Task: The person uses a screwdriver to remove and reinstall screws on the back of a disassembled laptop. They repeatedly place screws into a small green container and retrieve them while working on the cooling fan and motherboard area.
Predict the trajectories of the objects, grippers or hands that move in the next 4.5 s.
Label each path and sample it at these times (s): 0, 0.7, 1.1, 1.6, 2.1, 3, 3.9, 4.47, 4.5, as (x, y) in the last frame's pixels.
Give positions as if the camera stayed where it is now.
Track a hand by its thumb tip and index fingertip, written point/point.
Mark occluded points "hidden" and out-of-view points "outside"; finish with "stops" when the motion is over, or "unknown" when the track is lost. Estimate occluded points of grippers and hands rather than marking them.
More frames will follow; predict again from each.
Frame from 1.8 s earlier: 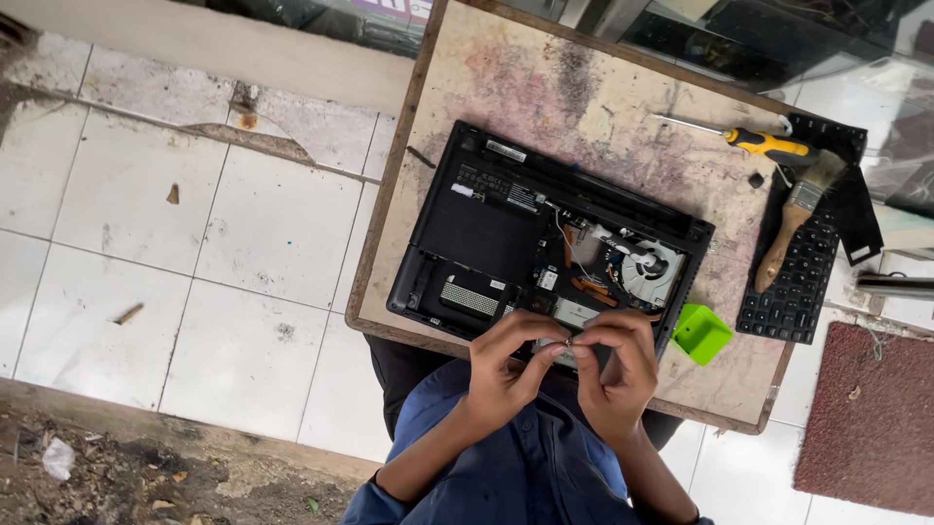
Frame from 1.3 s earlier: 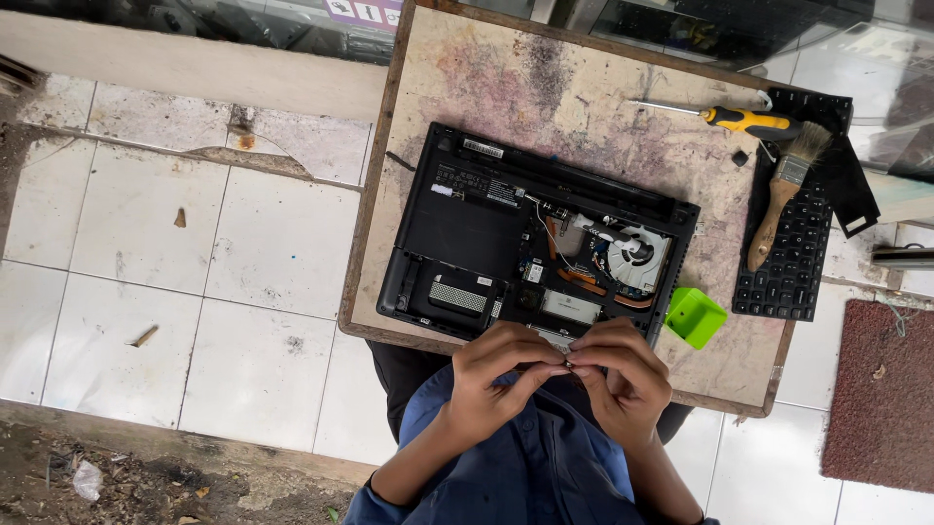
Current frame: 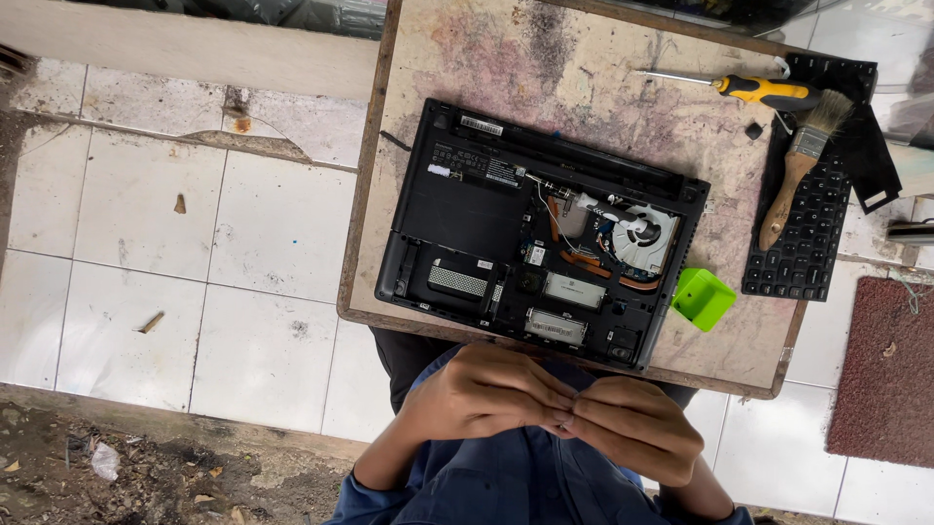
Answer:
left hand: (539, 424)/(562, 419) (552, 413)/(571, 407) (563, 391)/(562, 384) (516, 312)/(513, 302) (435, 283)/(398, 257) (445, 291)/(399, 241) (427, 274)/(407, 249) stops
right hand: (567, 427)/(570, 417) (564, 405)/(577, 404) (559, 402)/(564, 388) (711, 313)/(713, 305) (744, 306)/(743, 300) (640, 360)/(667, 338) (776, 295)/(772, 285) (748, 113)/(765, 72) (750, 111)/(767, 71)

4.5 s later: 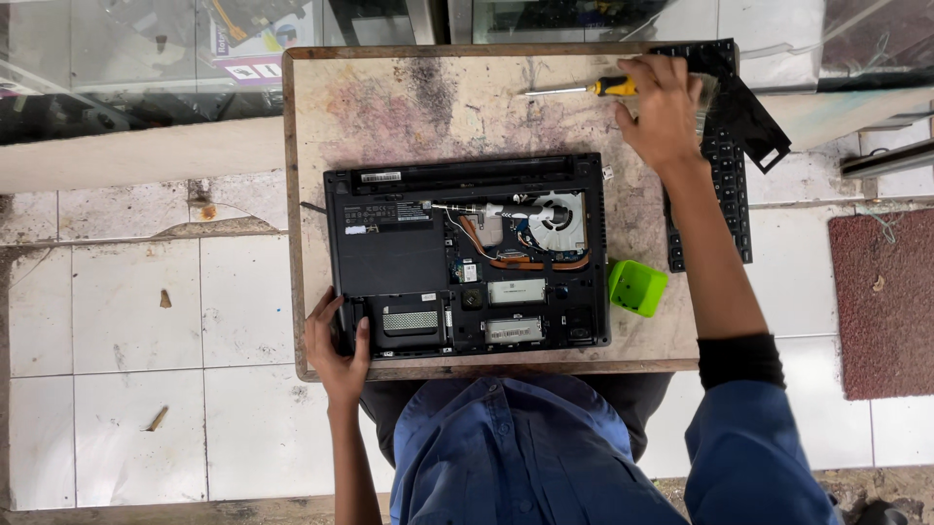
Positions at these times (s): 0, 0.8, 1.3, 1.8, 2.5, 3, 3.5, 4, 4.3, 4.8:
black laptop with open back: (467, 255) (467, 255) (467, 255) (456, 262) (452, 271) stops
silver and black precision screwdriver: (501, 210) (523, 212) (711, 335) (628, 352) (630, 353) (625, 355) (623, 331) (593, 312) (608, 322) (678, 349)
left hand: (365, 319)/(344, 301) (354, 323)/(320, 304) (375, 311)/(327, 292) (354, 308)/(319, 289) (332, 340)/(316, 325) (351, 337)/(320, 322) (352, 308)/(313, 297) (348, 286)/(310, 276) stops
right hand: (624, 104)/(624, 67) (548, 222)/(546, 213) (684, 340)/(680, 354) (615, 368)/(611, 368) (609, 366)/(602, 349) (606, 366)/(600, 347) (606, 347)/(597, 330) (582, 321)/(576, 331) (596, 329)/(589, 324) (667, 367)/(689, 351)

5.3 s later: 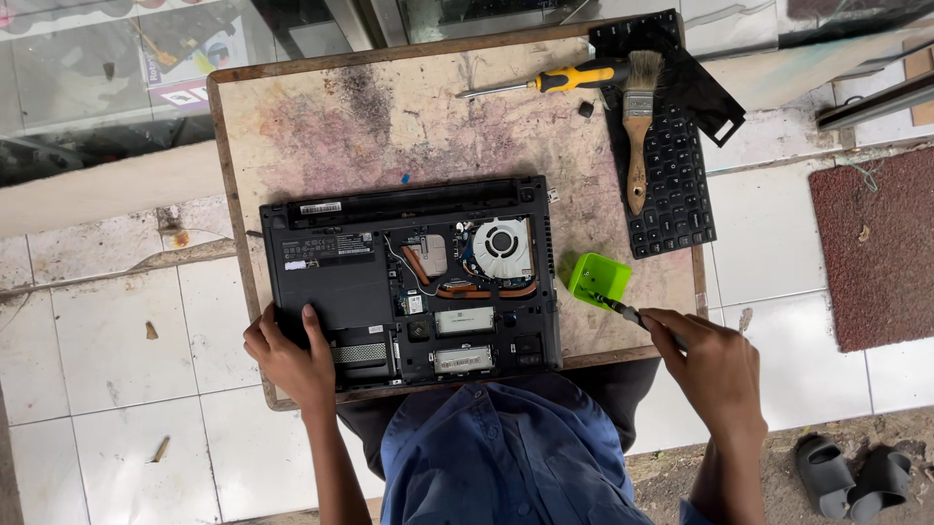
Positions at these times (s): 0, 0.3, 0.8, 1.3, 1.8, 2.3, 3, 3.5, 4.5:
silver and black precision screwdriver: (639, 318) (651, 324) (565, 378) (519, 396) (515, 393) (516, 390) (516, 392) (522, 391) (539, 328)
left hand: (305, 309)/(272, 306) (306, 333)/(295, 330) (492, 342)/(504, 336) (459, 354)/(473, 351) (457, 352)/(474, 349) (454, 350)/(470, 349) (457, 352)/(469, 350) (458, 354)/(472, 351) (513, 357)/(513, 331)
right hand: (653, 325)/(645, 313) (670, 338)/(663, 322) (589, 392)/(576, 372) (540, 409)/(528, 393) (535, 409)/(524, 393) (535, 405)/(525, 393) (531, 409)/(521, 402) (537, 404)/(530, 383) (554, 341)/(546, 318)

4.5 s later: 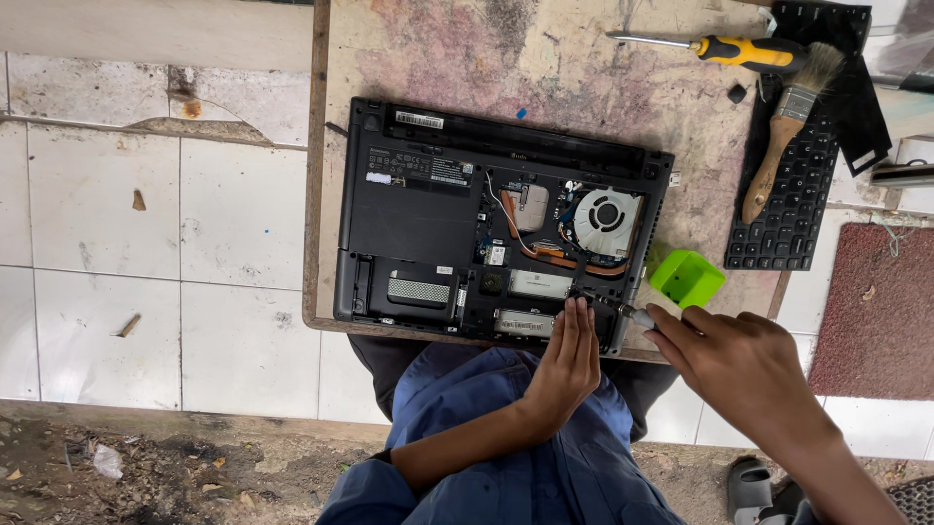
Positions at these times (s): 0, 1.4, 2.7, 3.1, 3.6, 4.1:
silver and black precision screwdriver: (642, 318) (604, 317) (582, 289) hidden hidden hidden
right hand: (656, 336)/(653, 310) (645, 332)/(621, 309) (637, 290)/(595, 275) (614, 293)/(600, 283) (620, 298)/(593, 302) (610, 311)/(594, 303)

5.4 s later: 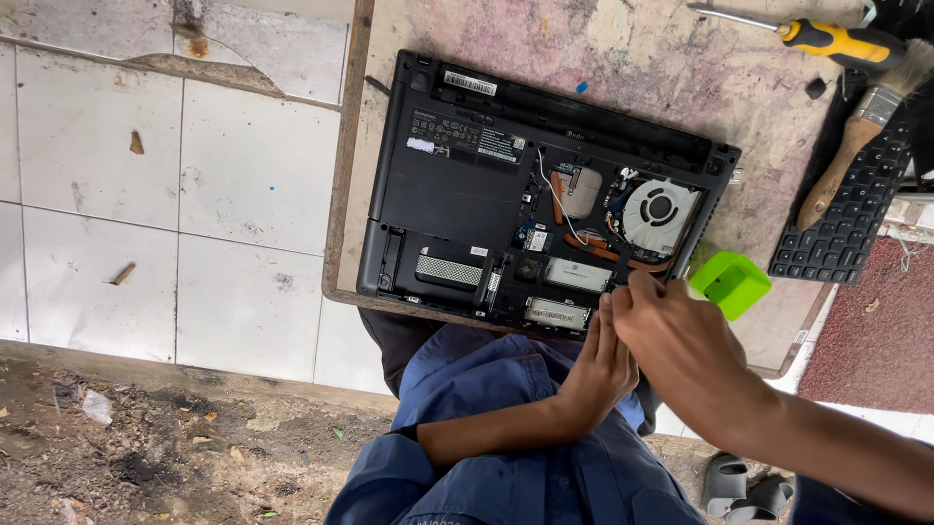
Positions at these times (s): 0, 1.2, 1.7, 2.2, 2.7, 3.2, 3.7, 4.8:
right hand: (663, 314)/(642, 309) (658, 312)/(646, 312) (661, 316)/(650, 312) (673, 310)/(672, 338) (675, 297)/(678, 326) (676, 316)/(677, 352) (704, 315)/(687, 317) (684, 315)/(668, 324)

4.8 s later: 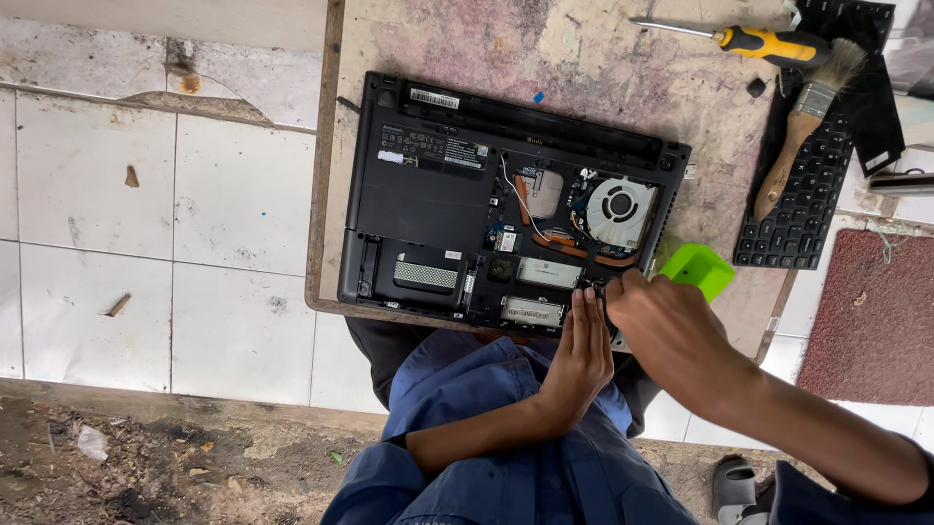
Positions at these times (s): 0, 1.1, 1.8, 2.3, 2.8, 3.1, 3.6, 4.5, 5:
silver and black precision screwdriver: hidden hidden (783, 308) (766, 315) (767, 313) (802, 315) (740, 359) (690, 375) (678, 372)
left hand: (597, 332)/(602, 302) (598, 287)/(609, 286) (587, 292)/(595, 255) (598, 287)/(607, 256) (600, 279)/(607, 251) (612, 272)/(615, 253) (634, 314)/(643, 306) (597, 310)/(620, 317) (589, 305)/(615, 303)
right hand: (647, 301)/(633, 311) (624, 305)/(609, 297) (795, 329)/(818, 315) (773, 327)/(786, 326) (777, 322)/(786, 325) (816, 334)/(823, 316) (755, 380)/(763, 352) (698, 393)/(710, 372) (684, 392)/(697, 372)

